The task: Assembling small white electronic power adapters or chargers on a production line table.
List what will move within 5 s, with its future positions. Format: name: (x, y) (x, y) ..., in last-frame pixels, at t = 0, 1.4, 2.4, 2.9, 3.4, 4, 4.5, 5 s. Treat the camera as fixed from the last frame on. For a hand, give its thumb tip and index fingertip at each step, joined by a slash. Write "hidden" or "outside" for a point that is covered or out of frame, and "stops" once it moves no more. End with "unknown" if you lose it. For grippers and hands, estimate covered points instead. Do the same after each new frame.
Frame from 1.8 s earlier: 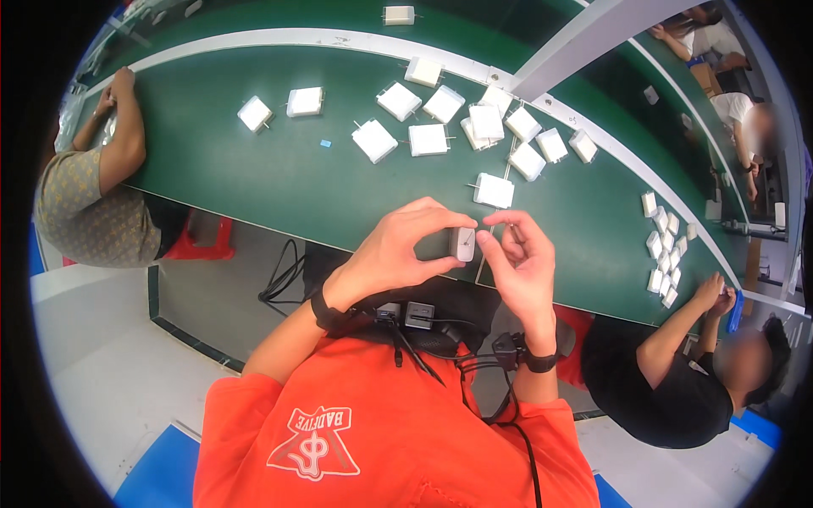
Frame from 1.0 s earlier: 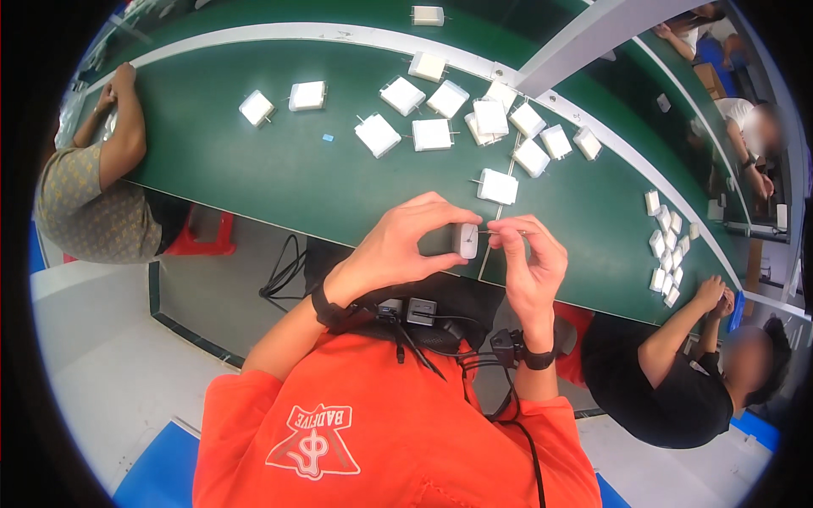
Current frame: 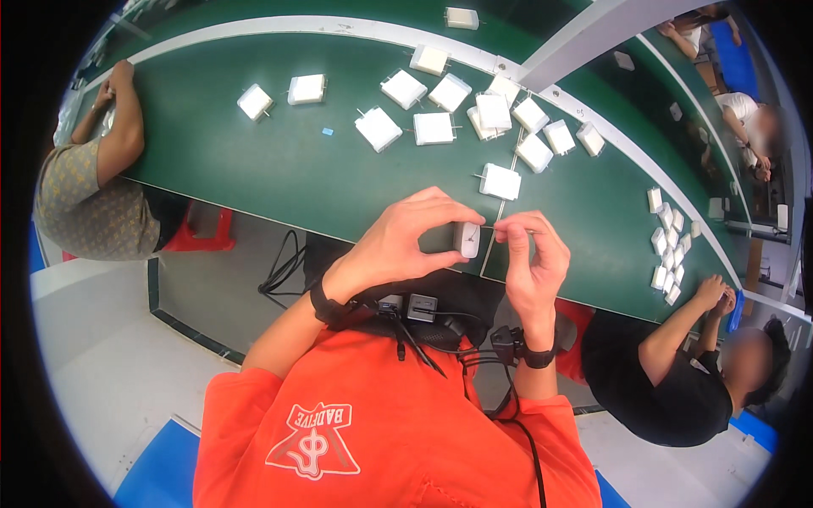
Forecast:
thin metal pick tool: (507, 229) (496, 199) (502, 218) (504, 219) (517, 220) (504, 224) stops
right hand: (508, 221)/(500, 223) (493, 198)/(488, 210) (492, 222)/(496, 222) (484, 228)/(493, 220) (510, 217)/(502, 217) (500, 216)/(493, 219) (504, 218)/(496, 227) (502, 219)/(495, 228)

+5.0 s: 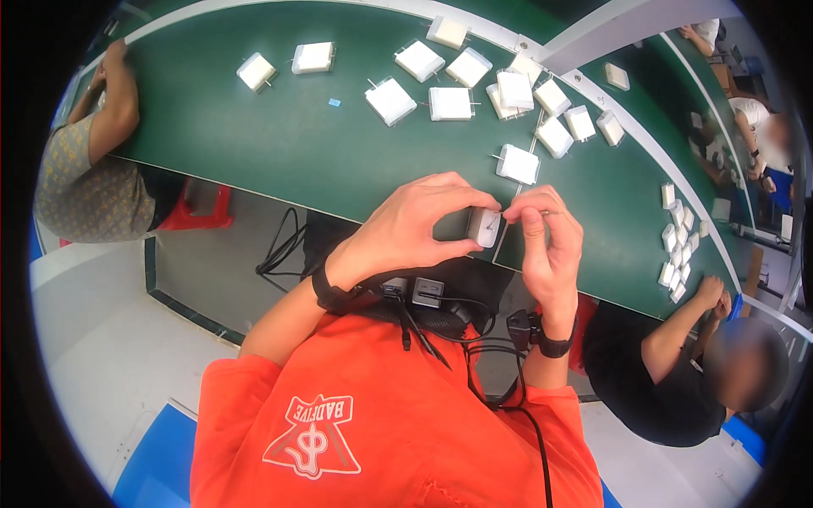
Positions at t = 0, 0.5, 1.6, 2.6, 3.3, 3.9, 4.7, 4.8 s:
thin metal pick tool: (523, 212) (515, 195) (510, 198) (516, 217) (518, 212) (518, 211) (507, 194) (520, 191)
right hand: (521, 204)/(513, 213) (510, 195)/(502, 205) (484, 218)/(496, 203) (510, 213)/(505, 214) (511, 210)/(506, 209) (520, 207)/(510, 209) (501, 193)/(498, 204) (521, 181)/(512, 194)

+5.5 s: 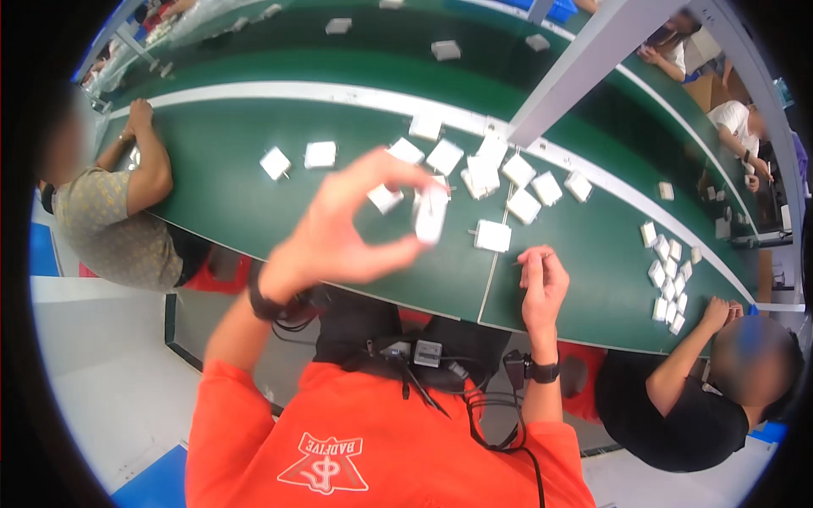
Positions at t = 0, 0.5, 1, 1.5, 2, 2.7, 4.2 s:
white power adapter: (431, 213) (399, 50) (418, 45) stops
white power adapter: (445, 50) (445, 50) (470, 59) (401, 206) (441, 273) (449, 278) (449, 283)
left hand: (416, 234)/(431, 188) (401, 68)/(404, 42) (467, 80)/(473, 61) (395, 223)/(421, 190) (445, 294)/(458, 257) (449, 300)/(462, 262) (454, 304)/(453, 272)
right hand: (532, 252)/(520, 261) (518, 252)/(509, 260) (524, 249)/(514, 256) (525, 253)/(515, 262) (513, 272)/(501, 285) (467, 288)/(469, 278) (464, 278)/(467, 269)

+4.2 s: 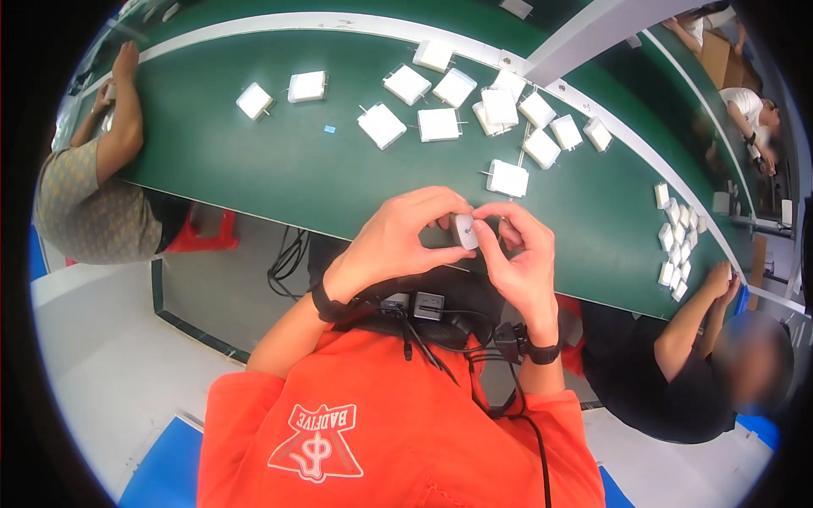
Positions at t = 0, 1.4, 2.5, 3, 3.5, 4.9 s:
white power adapter: (465, 231) (469, 196) (469, 196) (469, 196) (469, 200) (463, 222)
white power adapter: outside outside (488, 5) (373, 61) stops
left hand: (465, 254)/(466, 218) outside (480, 19)/(479, 3) (369, 88)/(400, 38) (451, 210)/(472, 174) (460, 244)/(474, 206)
right hand: (479, 225)/(482, 215) (556, 47)/(568, 37) (578, 186)/(592, 171) (553, 207)/(563, 205) (563, 213)/(570, 213) (478, 214)/(478, 206)

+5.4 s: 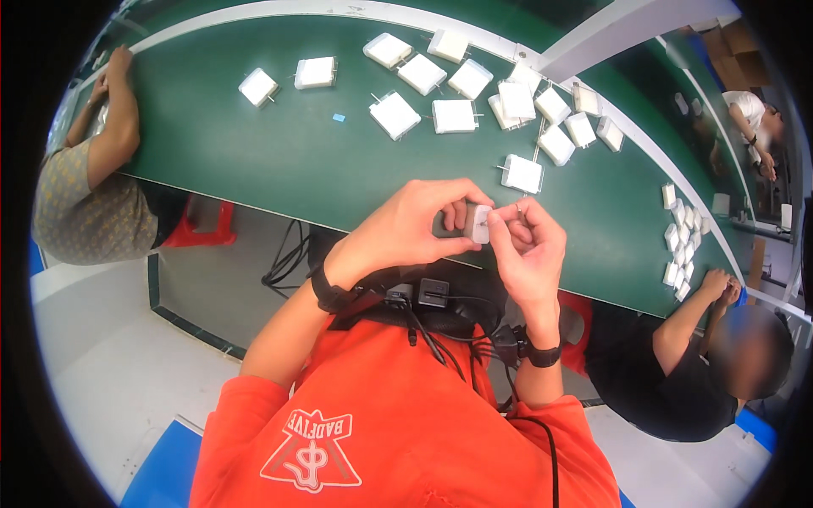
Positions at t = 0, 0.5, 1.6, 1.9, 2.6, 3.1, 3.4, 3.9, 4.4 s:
white power adapter: (479, 224) (480, 223) (483, 228) (483, 225) (495, 235) (480, 227) stops
thin metal pick tool: (513, 207) (513, 205) (519, 216) (521, 214) (520, 214) (519, 213) (514, 208) (531, 207) (507, 228)
left hand: (472, 245)/(488, 210) (471, 245)/(497, 207) (473, 248)/(491, 213) (475, 246)/(491, 209) (490, 254)/(503, 218) (474, 247)/(487, 210) stops
right hand: (489, 216)/(495, 222) (492, 217)/(499, 211) (521, 211)/(510, 213) (520, 209)/(509, 210) (534, 215)/(527, 217) (509, 208)/(508, 206) (503, 202)/(500, 206) (527, 204)/(517, 206) (497, 235)/(492, 227)

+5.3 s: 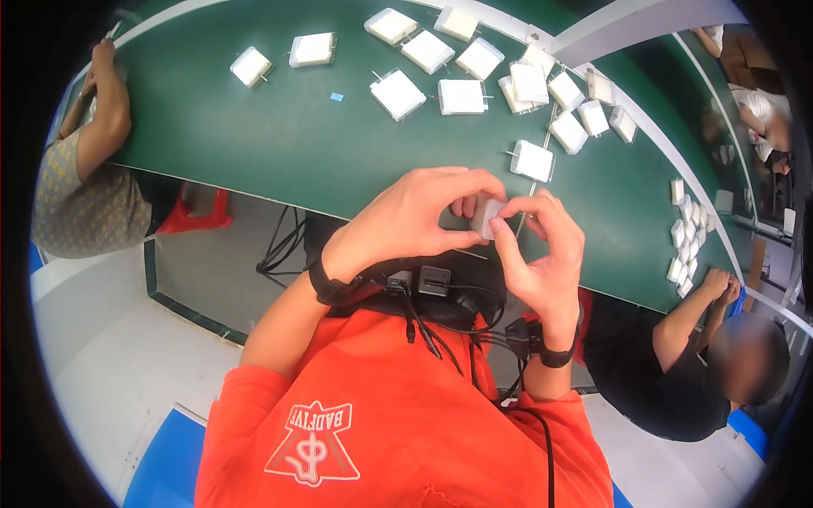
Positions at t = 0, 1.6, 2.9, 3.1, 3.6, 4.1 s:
left hand: (481, 236)/(498, 202) (484, 239)/(507, 185) (475, 236)/(504, 199) stops
right hand: (497, 223)/(508, 215) (505, 208)/(496, 200) (544, 198)/(528, 197) (542, 197)/(526, 196) (536, 198)/(524, 197) (535, 197)/(526, 198)

